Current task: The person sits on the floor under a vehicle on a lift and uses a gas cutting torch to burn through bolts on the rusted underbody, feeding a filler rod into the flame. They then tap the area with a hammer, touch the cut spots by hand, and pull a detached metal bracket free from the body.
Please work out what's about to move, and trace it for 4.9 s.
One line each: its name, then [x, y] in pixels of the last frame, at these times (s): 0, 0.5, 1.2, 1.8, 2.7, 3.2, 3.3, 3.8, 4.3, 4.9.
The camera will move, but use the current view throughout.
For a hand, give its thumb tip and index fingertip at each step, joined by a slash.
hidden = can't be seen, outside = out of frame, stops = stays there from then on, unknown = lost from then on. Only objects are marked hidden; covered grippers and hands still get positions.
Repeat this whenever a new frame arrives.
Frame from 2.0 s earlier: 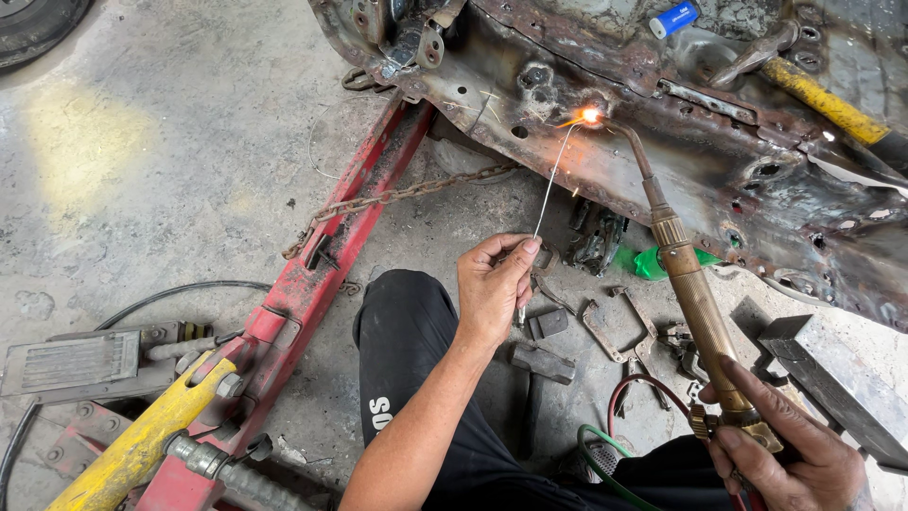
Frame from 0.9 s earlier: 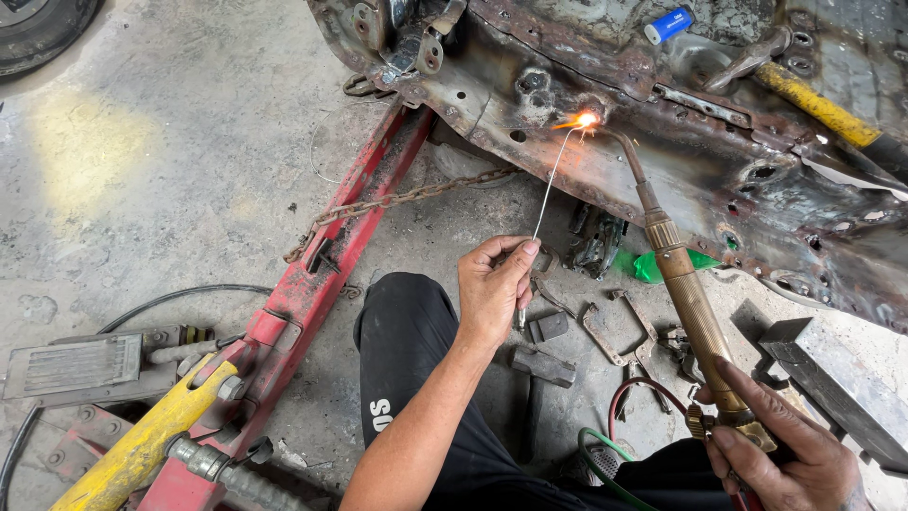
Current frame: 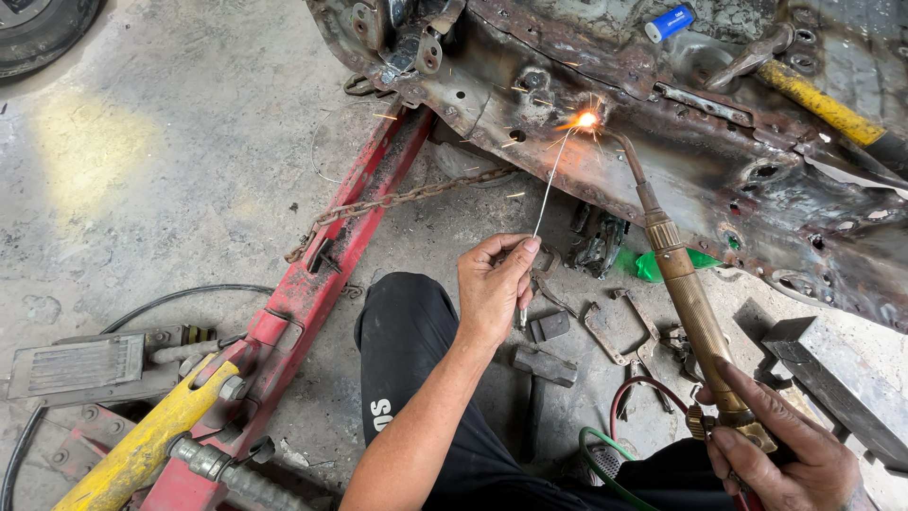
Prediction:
brass gas welding torch: [685, 295] [684, 294] [654, 268] [622, 250] [620, 246] [624, 239] [626, 238] [619, 240] stops
thin metal filler rod: [539, 221] [534, 221] [447, 224] [462, 211] [439, 193] stops
left hand: [533, 244]/[540, 241] [528, 244]/[536, 240] [442, 266]/[445, 250] [467, 241]/[472, 223] [433, 207]/[435, 216] [439, 213]/[445, 221] [440, 213]/[445, 221] [445, 214]/[451, 224] [440, 211]/[447, 221] [438, 209]/[446, 219]
right hand: [724, 435]/[729, 374] [721, 436]/[724, 371] [681, 413]/[698, 350] [637, 368]/[650, 305] [635, 375]/[653, 313] [643, 368]/[661, 311] [644, 368]/[662, 312] [637, 368]/[655, 312] [638, 370]/[658, 313] [633, 370]/[649, 313]

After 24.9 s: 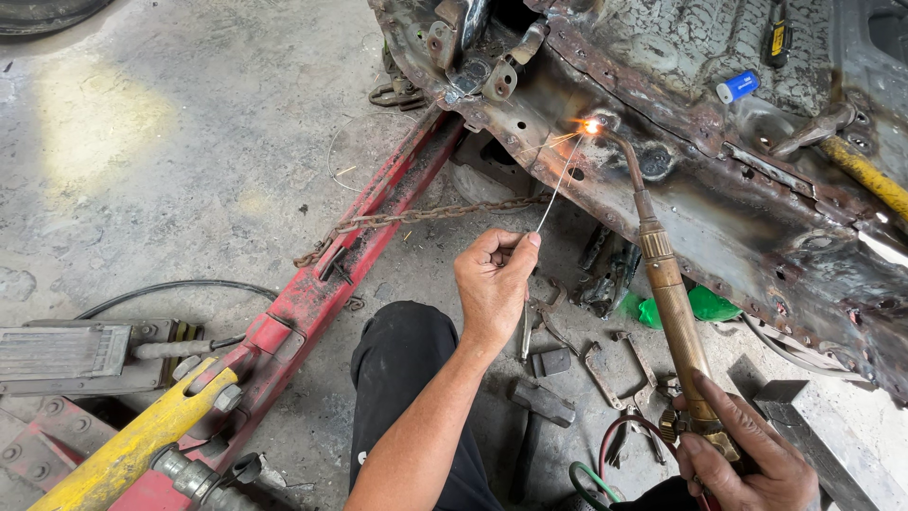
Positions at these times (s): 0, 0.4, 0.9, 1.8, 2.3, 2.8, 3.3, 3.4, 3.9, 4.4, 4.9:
right hand: [691, 439]/[706, 383] [691, 440]/[708, 384] [690, 443]/[705, 388] [687, 448]/[703, 394] [679, 449]/[696, 395] [678, 447]/[695, 393] [679, 448]/[697, 395] [678, 446]/[696, 394] [676, 447]/[697, 393] [675, 445]/[697, 393] [668, 446]/[689, 393]

